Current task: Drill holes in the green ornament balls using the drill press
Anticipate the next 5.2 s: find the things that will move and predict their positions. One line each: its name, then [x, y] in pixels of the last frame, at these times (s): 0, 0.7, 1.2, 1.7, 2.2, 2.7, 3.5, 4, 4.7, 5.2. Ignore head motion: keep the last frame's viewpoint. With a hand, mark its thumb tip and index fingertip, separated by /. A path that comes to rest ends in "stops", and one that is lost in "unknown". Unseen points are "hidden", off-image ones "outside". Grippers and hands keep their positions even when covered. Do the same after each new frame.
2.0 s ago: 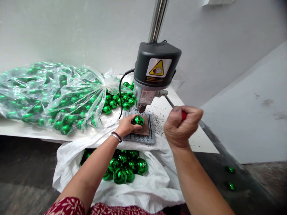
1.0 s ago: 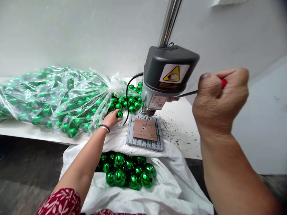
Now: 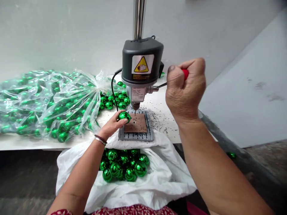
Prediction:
drill press lever with red knob: [184, 74] [185, 74] [184, 74] [182, 90] [179, 99] [176, 104] [184, 69] [184, 70] [185, 78] [185, 77]
shiny green ornament ball: [124, 118] [130, 118] [135, 119] [135, 120] [135, 120] [135, 120] [124, 148] hidden hidden hidden
clear plastic bag of green balls: [50, 106] [50, 106] [50, 106] [50, 106] [50, 106] [50, 106] [50, 106] [43, 109] [40, 111] [44, 108]
left hand: [127, 119]/[126, 112] [134, 121]/[130, 113] [137, 125]/[136, 114] [138, 126]/[136, 113] [138, 126]/[137, 116] [138, 126]/[136, 116] [124, 142]/[125, 126] [94, 113]/[89, 106] [86, 135]/[83, 126] [91, 132]/[87, 124]
right hand: [172, 65]/[174, 73] [174, 63]/[175, 72] [173, 64]/[175, 73] [171, 82]/[173, 85] [169, 91]/[172, 93] [165, 100]/[169, 101] [170, 66]/[175, 70] [168, 69]/[175, 70] [170, 75]/[176, 79] [170, 75]/[177, 77]

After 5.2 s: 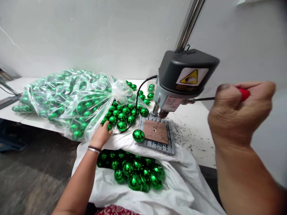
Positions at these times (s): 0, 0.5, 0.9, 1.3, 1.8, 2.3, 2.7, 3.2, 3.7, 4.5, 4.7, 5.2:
shiny green ornament ball: [139, 136] [141, 146] [143, 156] [145, 165] [143, 144] [146, 126] [149, 125] [149, 124] [150, 124] [149, 124] [149, 123] [152, 126]
left hand: [110, 130]/[107, 121] [137, 169]/[139, 165] [144, 165]/[153, 160] [145, 175]/[148, 157] [143, 142]/[145, 144] [153, 129]/[148, 122] [156, 127]/[152, 121] [157, 128]/[152, 120] [157, 130]/[155, 121] [156, 127]/[153, 120] [156, 127]/[153, 119] [158, 132]/[156, 120]
right hand: [220, 88]/[229, 91] [232, 88]/[239, 93] [230, 88]/[241, 98] [231, 88]/[238, 97] [229, 87]/[223, 92] [234, 88]/[225, 93] [233, 85]/[230, 93] [237, 86]/[234, 95] [236, 86]/[233, 93] [234, 87]/[236, 94] [233, 86]/[236, 93] [224, 85]/[231, 93]

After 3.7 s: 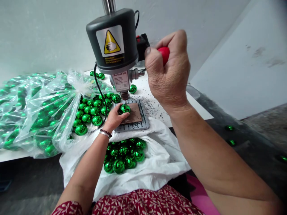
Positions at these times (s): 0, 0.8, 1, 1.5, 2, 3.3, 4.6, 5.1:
drill press lever with red knob: [163, 55] [164, 55] [163, 55] [162, 56] [163, 73] [166, 41] [165, 46] [164, 50]
shiny green ornament ball: [125, 110] [124, 110] [124, 109] [128, 110] [130, 110] [131, 134] hidden hidden
left hand: [129, 113]/[126, 106] [127, 111]/[124, 105] [127, 111]/[124, 104] [131, 115]/[128, 104] [132, 116]/[128, 104] [112, 120]/[110, 111] [127, 111]/[124, 105] [130, 116]/[126, 107]
right hand: [152, 45]/[156, 54] [151, 47]/[158, 54] [150, 47]/[157, 53] [147, 49]/[156, 55] [153, 70]/[155, 73] [155, 39]/[153, 47] [151, 38]/[157, 48] [151, 46]/[158, 50]

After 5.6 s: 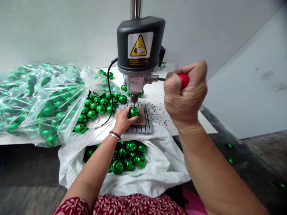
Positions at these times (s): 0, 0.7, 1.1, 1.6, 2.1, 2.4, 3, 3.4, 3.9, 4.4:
drill press lever with red knob: [183, 81] [174, 99] [184, 76] [190, 53] [189, 60] [188, 62] [185, 65] stops
shiny green ornament ball: [134, 113] [135, 113] [135, 113] [125, 155] stops
shiny green ornament ball: hidden hidden hidden hidden hidden [103, 111] [119, 114] [131, 114] [130, 111] [133, 111]
left hand: [136, 117]/[132, 108] [137, 118]/[134, 109] [137, 117]/[134, 110] [106, 111]/[108, 105] [111, 115]/[113, 106] [109, 114]/[105, 106] [118, 111]/[122, 113] [131, 113]/[131, 107] [131, 112]/[130, 107] [135, 114]/[131, 105]
right hand: [171, 73]/[176, 77] [165, 91]/[167, 94] [171, 72]/[172, 77] [174, 53]/[177, 55] [175, 58]/[177, 59] [171, 59]/[176, 60] [171, 59]/[176, 64] [171, 56]/[172, 62] [174, 55]/[174, 62] [172, 53]/[174, 62]

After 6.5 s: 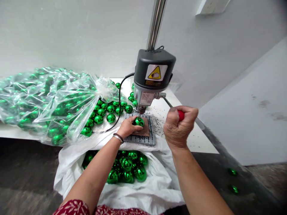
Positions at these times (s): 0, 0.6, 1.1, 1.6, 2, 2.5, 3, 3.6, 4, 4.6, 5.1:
drill press lever with red knob: [180, 115] [193, 82] [193, 86] [192, 88] [192, 87] [191, 87] [191, 90] [189, 99] [186, 106] [179, 118] [194, 79]
shiny green ornament ball: [139, 123] [137, 128] [147, 163] stops
shiny green ornament ball: hidden hidden [113, 117] [113, 115] [130, 119] [134, 120] [137, 122] [138, 122] [138, 122] [138, 122] [134, 140]
left hand: [142, 128]/[140, 118] [141, 136]/[141, 123] [115, 118]/[111, 113] [117, 115]/[113, 112] [135, 119]/[129, 116] [139, 124]/[133, 116] [141, 125]/[137, 117] [142, 126]/[139, 117] [142, 126]/[138, 118] [141, 127]/[138, 119] [131, 128]/[132, 122]
right hand: [172, 109]/[174, 110] [178, 77]/[186, 80] [178, 81]/[185, 84] [179, 82]/[184, 86] [179, 81]/[184, 86] [181, 79]/[183, 86] [181, 82]/[182, 87] [178, 93]/[182, 96] [178, 100]/[180, 102] [172, 111]/[174, 112] [181, 76]/[187, 80]

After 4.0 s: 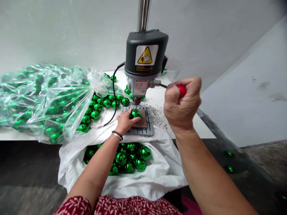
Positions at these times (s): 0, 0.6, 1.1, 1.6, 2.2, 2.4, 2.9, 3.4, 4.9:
drill press lever with red knob: [181, 91] [174, 105] [188, 61] [190, 65] [187, 70] [186, 70] [186, 71] [185, 71] [182, 90]
shiny green ornament ball: [135, 115] [136, 114] [132, 132] [131, 157] stops
shiny green ornament ball: hidden hidden hidden hidden [106, 106] [110, 111] [127, 114] [131, 113] [136, 114]
left hand: [139, 118]/[135, 110] [138, 119]/[135, 111] [128, 120]/[128, 115] [117, 102]/[117, 102] [109, 105]/[107, 104] [106, 107]/[111, 108] [129, 112]/[129, 108] [135, 114]/[132, 108] [140, 119]/[137, 110]
right hand: [172, 86]/[174, 88] [166, 98]/[169, 100] [175, 59]/[181, 62] [177, 61]/[180, 65] [175, 64]/[179, 69] [175, 65]/[178, 69] [177, 62]/[177, 69] [175, 62]/[176, 68] [172, 84]/[174, 87]

